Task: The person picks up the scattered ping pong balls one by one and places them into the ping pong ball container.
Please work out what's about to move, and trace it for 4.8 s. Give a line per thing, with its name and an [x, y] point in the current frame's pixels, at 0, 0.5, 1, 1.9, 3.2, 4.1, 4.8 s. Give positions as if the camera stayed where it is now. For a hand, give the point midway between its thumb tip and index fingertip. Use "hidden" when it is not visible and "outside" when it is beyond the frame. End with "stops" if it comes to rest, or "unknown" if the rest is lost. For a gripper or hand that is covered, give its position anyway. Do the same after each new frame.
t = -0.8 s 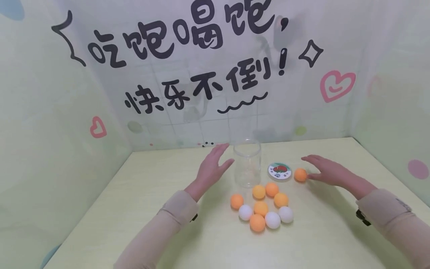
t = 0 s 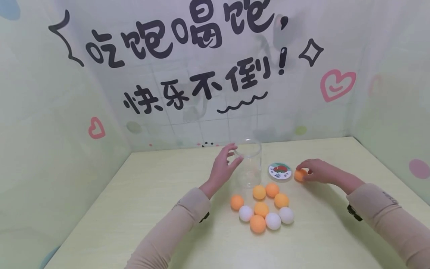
orange ping pong ball: [300, 175] [300, 175] [301, 172] [280, 140] [247, 150] [244, 175] [244, 175]
right hand: [292, 175] [290, 175] [291, 172] [272, 142] [242, 147] [264, 161] [263, 186]

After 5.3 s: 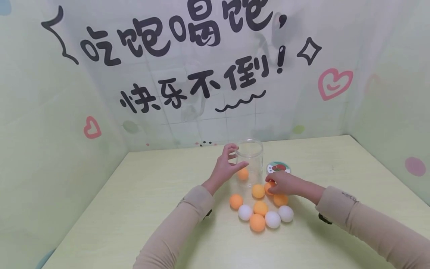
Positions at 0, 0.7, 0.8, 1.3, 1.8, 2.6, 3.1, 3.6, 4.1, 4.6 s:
orange ping pong ball: [271, 188] [273, 181] [273, 178] [276, 166] [273, 150] [258, 140] [257, 172] stops
right hand: [262, 186] [264, 180] [264, 178] [267, 166] [263, 150] [248, 141] [245, 145] [249, 140] [262, 165] [268, 193]

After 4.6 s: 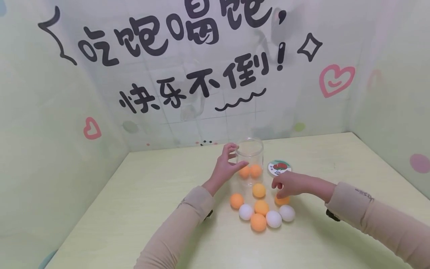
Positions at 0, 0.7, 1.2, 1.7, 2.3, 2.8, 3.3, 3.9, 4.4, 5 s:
yellow-orange ping pong ball: [282, 199] [285, 193] [285, 189] [284, 177] [279, 165] [277, 158] [273, 151] [264, 142] [253, 142] [247, 173]
right hand: [269, 193] [275, 193] [276, 189] [274, 178] [271, 167] [268, 160] [265, 152] [256, 142] [246, 143] [243, 145]

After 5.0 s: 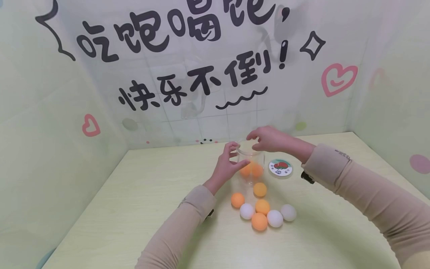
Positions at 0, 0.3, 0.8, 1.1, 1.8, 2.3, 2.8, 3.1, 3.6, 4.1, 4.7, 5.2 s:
white ping pong ball: [288, 212] [288, 212] [288, 212] [288, 212] [288, 212] [288, 210] [288, 207] [287, 205] [286, 198] [283, 180] [272, 159] [264, 146]
right hand: [245, 144] [245, 144] [254, 149] [264, 163] [274, 206] [278, 212] [277, 209] [277, 206] [276, 199] [272, 181] [263, 159] [255, 146]

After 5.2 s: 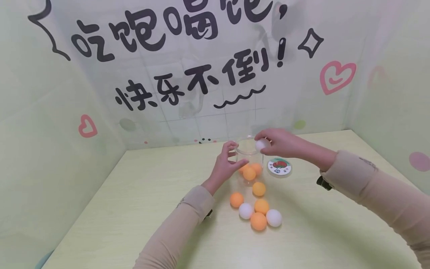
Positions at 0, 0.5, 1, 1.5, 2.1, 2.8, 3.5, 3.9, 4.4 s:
white ping pong ball: [262, 145] [256, 140] [250, 158] stops
white ping pong ball: [273, 217] [273, 217] [273, 217] [273, 217] [273, 217] [273, 217] [276, 218] [278, 216] [279, 207]
right hand: [253, 146] [247, 141] [247, 140] [248, 143] [254, 171] [261, 214] [269, 220] [268, 218] [269, 209]

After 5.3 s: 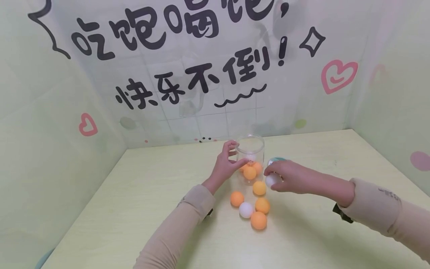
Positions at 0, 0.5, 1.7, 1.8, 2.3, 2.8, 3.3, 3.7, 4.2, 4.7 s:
white ping pong ball: [273, 181] [261, 160] [254, 139] [254, 139] [245, 158] stops
right hand: [263, 182] [250, 162] [245, 139] [245, 139] [246, 140] [251, 149] [252, 170] [250, 185] [249, 188] [250, 189]

